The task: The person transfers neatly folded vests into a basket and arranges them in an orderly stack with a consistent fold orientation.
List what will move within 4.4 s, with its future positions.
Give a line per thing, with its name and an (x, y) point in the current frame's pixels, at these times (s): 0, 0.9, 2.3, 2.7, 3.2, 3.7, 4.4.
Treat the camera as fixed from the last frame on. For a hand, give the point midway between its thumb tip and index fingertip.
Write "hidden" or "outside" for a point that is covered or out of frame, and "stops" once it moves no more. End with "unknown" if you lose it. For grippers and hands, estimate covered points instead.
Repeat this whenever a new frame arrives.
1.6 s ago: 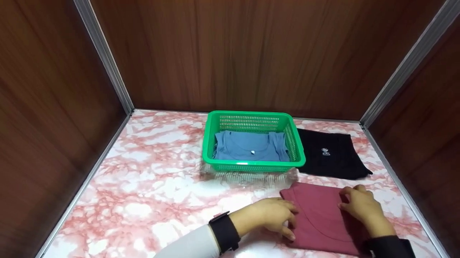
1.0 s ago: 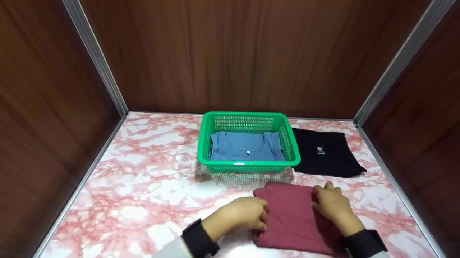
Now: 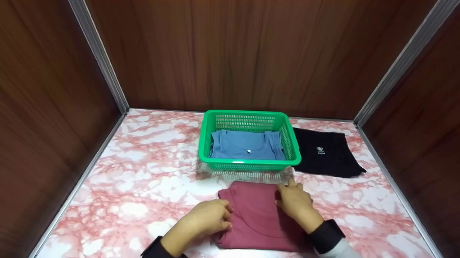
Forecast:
folded dark pink vest: (261, 216) (251, 215) (257, 215) stops
left hand: (233, 225) (222, 221) (216, 199) (218, 190) (219, 193) (222, 206) (224, 207)
right hand: (281, 193) (270, 191) (302, 201) (300, 200) (302, 207) (301, 211) (297, 210)

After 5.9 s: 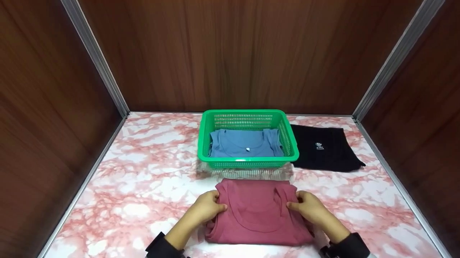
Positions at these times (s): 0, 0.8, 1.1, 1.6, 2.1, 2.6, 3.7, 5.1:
folded dark pink vest: (257, 211) (257, 211) (258, 211) (259, 207) (260, 200) (260, 196) (257, 182) (254, 168)
left hand: (228, 204) (228, 200) (229, 199) (228, 195) (226, 188) (225, 184) (222, 171) (221, 156)
right hand: (292, 201) (292, 198) (293, 196) (295, 191) (298, 183) (300, 180) (298, 168) (293, 153)

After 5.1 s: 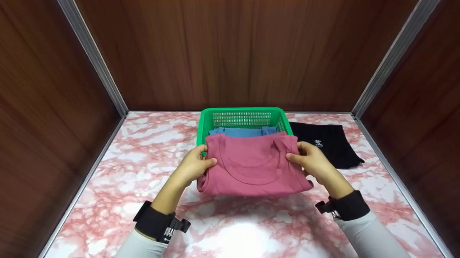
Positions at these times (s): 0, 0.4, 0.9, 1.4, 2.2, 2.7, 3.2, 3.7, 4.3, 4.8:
folded dark pink vest: (252, 166) (252, 161) (251, 154) (251, 148) (249, 140) (249, 137) (248, 134) stops
left hand: (219, 155) (220, 151) (218, 144) (217, 138) (217, 130) (217, 127) (217, 125) (217, 125) (216, 121) (216, 121)
right hand: (291, 150) (291, 147) (290, 141) (288, 135) (286, 128) (285, 124) (285, 122) (283, 120) stops

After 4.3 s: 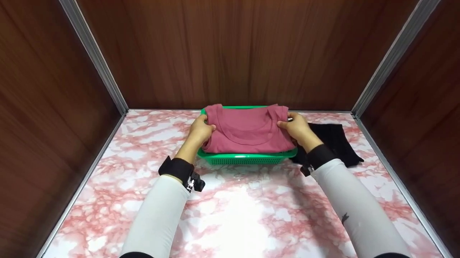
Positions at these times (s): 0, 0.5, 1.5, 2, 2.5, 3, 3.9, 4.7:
folded dark pink vest: (247, 130) (246, 130) (246, 132) (246, 133) (246, 134) (245, 136) stops
left hand: (216, 119) (216, 119) (218, 121) (218, 121) (219, 123) (219, 124) (219, 129) (216, 123)
right hand: (283, 118) (282, 118) (282, 120) (281, 121) (279, 123) (277, 125) (277, 127) (277, 130)

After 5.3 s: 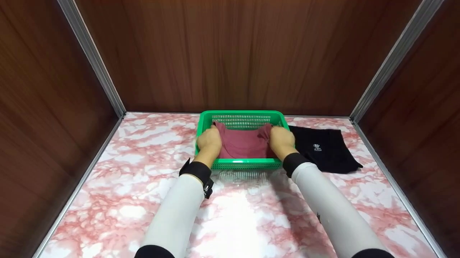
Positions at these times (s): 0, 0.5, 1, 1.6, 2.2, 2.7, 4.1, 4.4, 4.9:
left hand: (216, 127) (216, 128) (218, 127) (224, 136) (222, 139) (227, 140) (286, 195) (301, 186) (308, 176)
right hand: (278, 134) (277, 135) (276, 134) (271, 139) (276, 145) (273, 145) (321, 161) (328, 161) (334, 160)

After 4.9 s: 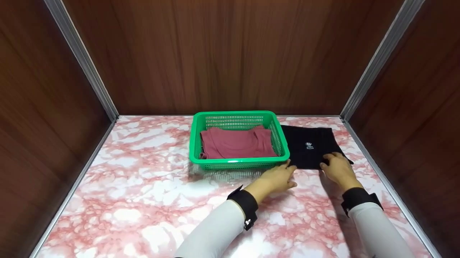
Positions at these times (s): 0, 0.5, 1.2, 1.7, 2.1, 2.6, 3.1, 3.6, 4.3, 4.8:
folded black vest with white logo: (312, 148) (312, 147) (314, 149) (316, 155) (317, 157) (319, 163) (319, 171) (319, 179) (319, 187) (317, 195)
left hand: (300, 173) (298, 173) (299, 172) (300, 176) (300, 177) (296, 188) (298, 199) (297, 211) (300, 221) (302, 229)
right hand: (326, 157) (326, 158) (328, 162) (331, 169) (332, 173) (334, 181) (337, 189) (338, 197) (340, 206) (340, 215)

